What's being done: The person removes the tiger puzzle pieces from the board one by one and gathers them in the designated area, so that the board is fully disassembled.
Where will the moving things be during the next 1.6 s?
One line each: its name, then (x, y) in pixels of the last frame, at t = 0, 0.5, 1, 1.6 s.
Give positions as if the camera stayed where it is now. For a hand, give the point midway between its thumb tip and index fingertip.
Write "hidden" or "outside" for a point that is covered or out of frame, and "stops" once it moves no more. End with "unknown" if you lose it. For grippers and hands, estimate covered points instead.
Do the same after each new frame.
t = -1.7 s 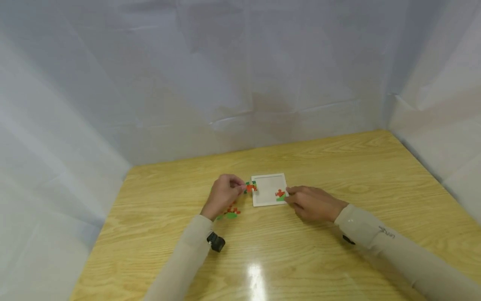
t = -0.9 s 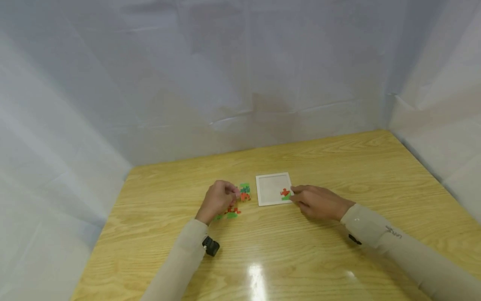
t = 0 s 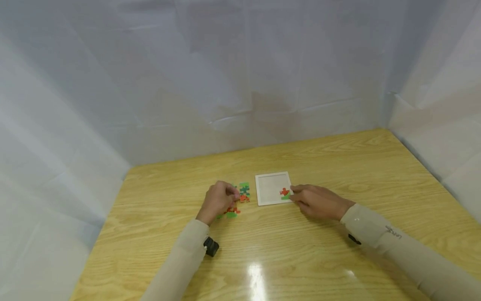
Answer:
left hand: (233, 195) (238, 193) (255, 191) unknown

